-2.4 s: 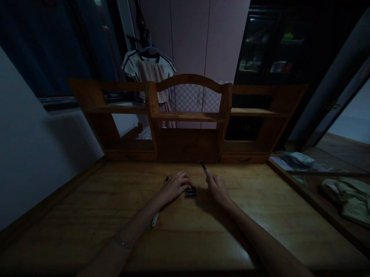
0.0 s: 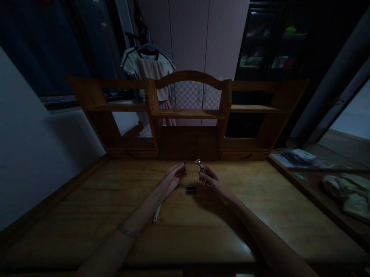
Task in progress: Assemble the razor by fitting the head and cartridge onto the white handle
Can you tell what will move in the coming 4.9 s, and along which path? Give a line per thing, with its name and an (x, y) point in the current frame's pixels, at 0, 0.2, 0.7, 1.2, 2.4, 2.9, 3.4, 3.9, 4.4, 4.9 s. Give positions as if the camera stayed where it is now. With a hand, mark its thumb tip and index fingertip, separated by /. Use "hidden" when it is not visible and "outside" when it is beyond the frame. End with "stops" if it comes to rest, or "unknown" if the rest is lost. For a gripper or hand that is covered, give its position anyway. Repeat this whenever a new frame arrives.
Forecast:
silver and dark razor handle: (202, 169) (199, 176) (199, 178) (202, 173) (202, 176) (203, 174) (202, 176) stops
dark razor cartridge: (184, 167) (186, 166) (189, 168) (186, 168) (193, 173) stops
left hand: (184, 166)/(184, 166) (185, 167)/(185, 166) (189, 171)/(188, 167) (189, 172)/(190, 167) (191, 174)/(195, 175) (193, 178)/(195, 176) (192, 173)/(196, 169) (190, 175)/(193, 164) (190, 174)/(192, 167) (190, 175)/(193, 168)
right hand: (202, 174)/(202, 175) (199, 177)/(199, 182) (199, 176)/(199, 184) (202, 172)/(204, 180) (201, 174)/(203, 182) (203, 172)/(204, 181) (200, 175)/(202, 181) stops

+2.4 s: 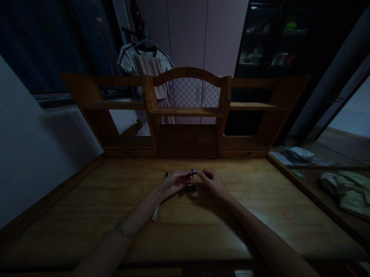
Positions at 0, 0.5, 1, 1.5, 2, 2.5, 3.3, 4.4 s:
left hand: (190, 173)/(193, 173) (191, 176)/(194, 174) (190, 171)/(194, 167) (189, 173)/(192, 163) (188, 172)/(190, 166) (188, 174)/(191, 166) stops

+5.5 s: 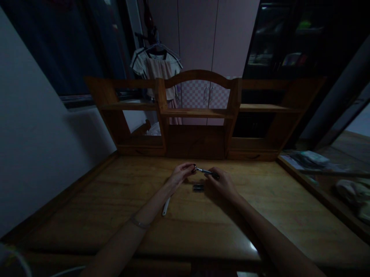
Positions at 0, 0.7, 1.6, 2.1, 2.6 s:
white-handled brush with dark tip: (167, 203) (167, 203) (183, 194) (234, 200) (290, 206)
silver and dark razor handle: (207, 172) (206, 172) (226, 164) (285, 174) (318, 203)
dark razor cartridge: (195, 167) (195, 166) (225, 151) (279, 161) (304, 188)
left hand: (194, 167)/(195, 165) (193, 168)/(195, 165) (190, 195)/(192, 192) unknown
right hand: (208, 175)/(207, 175) (207, 176)/(207, 177) (224, 165)/(221, 166) (284, 176)/(283, 179) (316, 206)/(314, 204)

